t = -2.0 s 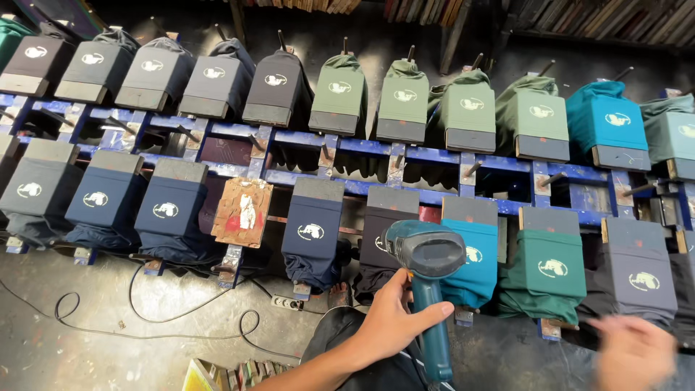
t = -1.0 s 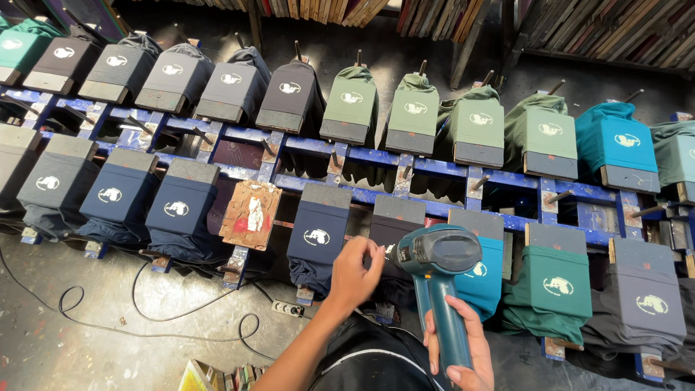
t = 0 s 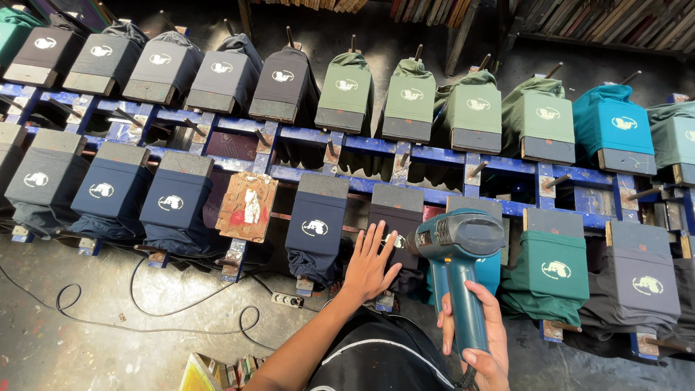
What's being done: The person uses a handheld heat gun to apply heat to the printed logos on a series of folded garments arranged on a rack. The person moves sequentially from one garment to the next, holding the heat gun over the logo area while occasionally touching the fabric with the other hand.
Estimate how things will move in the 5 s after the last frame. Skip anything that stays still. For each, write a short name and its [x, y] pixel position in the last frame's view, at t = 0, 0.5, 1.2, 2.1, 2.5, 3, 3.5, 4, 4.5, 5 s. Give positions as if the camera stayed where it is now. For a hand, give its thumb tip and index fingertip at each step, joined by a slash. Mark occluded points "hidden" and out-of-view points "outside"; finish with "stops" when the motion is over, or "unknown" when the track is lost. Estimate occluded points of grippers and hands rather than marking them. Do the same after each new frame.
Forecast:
teal heat gun: [456, 264] [452, 265] [448, 265] [456, 253] [561, 270] [615, 292] [619, 291] [612, 287] [622, 288] [609, 289]
left hand: [401, 264]/[396, 233] [400, 265]/[395, 234] [388, 273]/[380, 243] [382, 340]/[393, 329] [390, 323]/[382, 318] [470, 348]/[462, 345] [495, 352]/[481, 343] [485, 275]/[474, 242] [491, 281]/[485, 249] [480, 296]/[470, 263]
right hand: [470, 350]/[466, 283] [464, 348]/[461, 283] [455, 349]/[454, 286] [446, 329]/[455, 273] [578, 375]/[567, 299] [670, 388]/[617, 316] [660, 387]/[618, 313] [643, 377]/[611, 308] [650, 379]/[618, 309] [637, 378]/[604, 309]

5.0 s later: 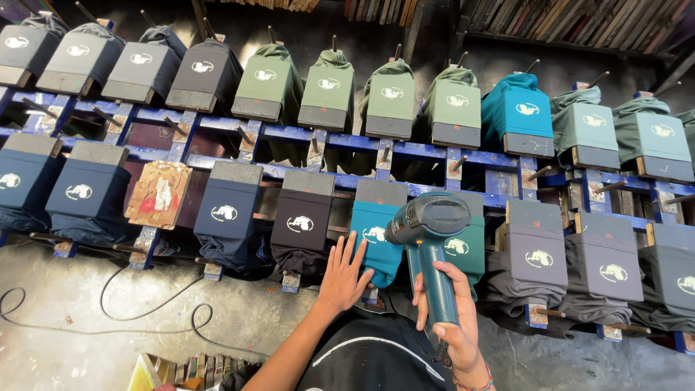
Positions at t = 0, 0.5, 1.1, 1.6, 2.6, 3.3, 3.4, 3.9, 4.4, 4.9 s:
teal heat gun: [430, 244] [423, 247] [426, 248] [423, 249] [432, 249] [414, 248] [412, 248] [413, 253] [468, 257] [555, 272]
left hand: [372, 270]/[365, 239] [370, 273]/[359, 242] [371, 273]/[358, 242] [370, 273]/[357, 241] [379, 262]/[371, 231] [381, 301]/[379, 300] [390, 296]/[376, 301] [392, 293]/[374, 299] [384, 257]/[380, 222] [399, 246]/[393, 216]
right hand: [437, 322]/[432, 265] [432, 329]/[426, 269] [436, 330]/[430, 271] [433, 331]/[427, 271] [437, 329]/[433, 270] [421, 332]/[418, 272] [419, 333]/[415, 272] [420, 341]/[418, 282] [451, 338]/[468, 285] [563, 357]/[556, 296]

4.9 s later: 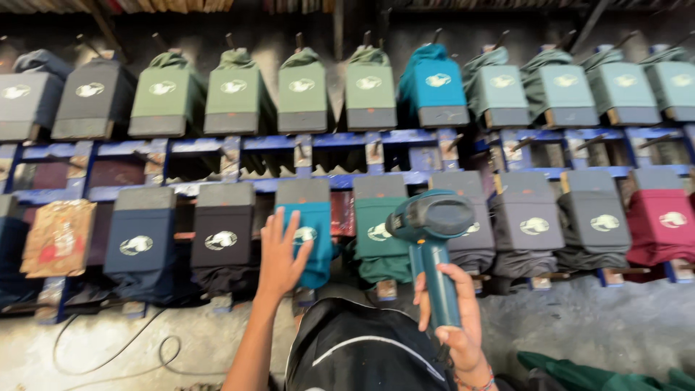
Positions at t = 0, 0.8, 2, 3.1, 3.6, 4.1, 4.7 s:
teal heat gun: [432, 244] [456, 230] [440, 226] [443, 232] [440, 231] [438, 232] [447, 233]
left hand: [313, 244]/[303, 214] [384, 270]/[360, 236] [379, 274]/[353, 238] [382, 284]/[364, 263] [382, 282]/[364, 264] unknown
right hand: [442, 330]/[440, 268] [478, 308]/[457, 254] [467, 308]/[447, 251] [461, 308]/[443, 254] [460, 310]/[442, 254] [458, 311]/[439, 255] [471, 316]/[455, 258]

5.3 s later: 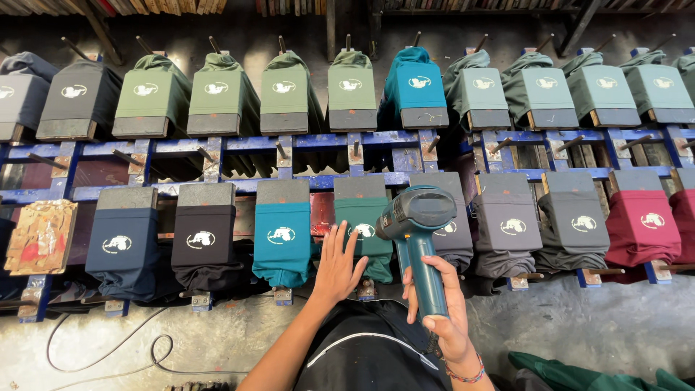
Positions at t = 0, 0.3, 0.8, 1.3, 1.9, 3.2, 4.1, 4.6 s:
teal heat gun: [418, 237] [411, 240] [381, 242] [452, 244] [550, 256] [563, 240] [556, 236] [548, 233]
left hand: [366, 258]/[357, 230] [354, 291]/[340, 301] [353, 320]/[355, 321] [373, 326]/[369, 321] [470, 324]/[453, 324] [458, 250]/[448, 221] [460, 254]/[451, 226] [451, 274]/[442, 245]
right hand: [427, 317]/[422, 261] [423, 320]/[417, 263] [399, 326]/[392, 272] [469, 317]/[458, 312] [593, 331]/[580, 318] [588, 312]/[577, 301] [580, 306]/[570, 293] [575, 304]/[562, 289]

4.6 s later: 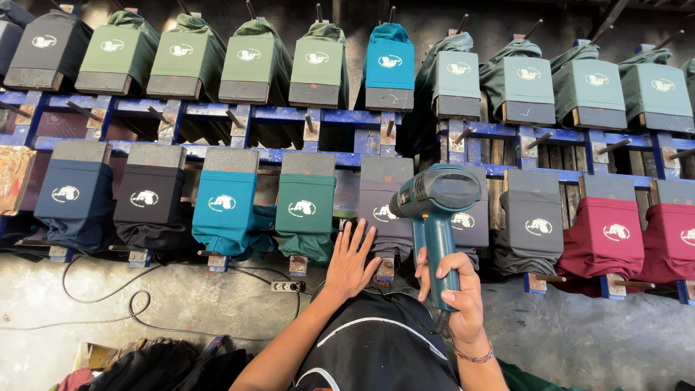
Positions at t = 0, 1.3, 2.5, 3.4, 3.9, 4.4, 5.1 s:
teal heat gun: [437, 217] [437, 226] [439, 227] [442, 229] [467, 227] [529, 229] [586, 224]
left hand: [379, 258]/[374, 227] [380, 260]/[366, 227] [380, 261]/[367, 227] [381, 260]/[367, 227] [400, 235]/[391, 200] [400, 237]/[396, 203] [469, 255]/[436, 225]
right hand: [445, 292]/[440, 277] [448, 301]/[442, 286] [452, 305]/[447, 287] [453, 307]/[448, 290] [474, 313]/[471, 294] [528, 301]/[526, 284] [622, 299]/[608, 284]

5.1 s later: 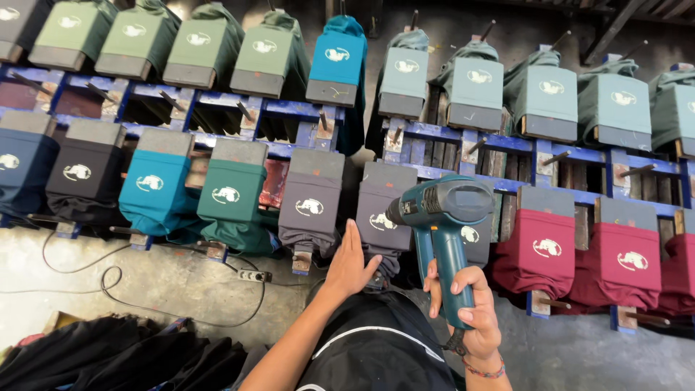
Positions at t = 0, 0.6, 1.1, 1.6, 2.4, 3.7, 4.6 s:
teal heat gun: [445, 229] [441, 225] [441, 229] [435, 237] [432, 240] [442, 237] [443, 239]
left hand: [380, 256]/[353, 223] [379, 254]/[353, 221] [373, 226]/[358, 181] [432, 207]/[408, 140] [428, 208]/[410, 143] [387, 244]/[384, 214] [387, 245]/[384, 216]
right hand: [462, 309]/[457, 293] [458, 305]/[454, 290] [457, 312]/[451, 295] [446, 320]/[437, 303] [442, 326]/[434, 308] [453, 320]/[448, 301] [450, 318]/[445, 301]

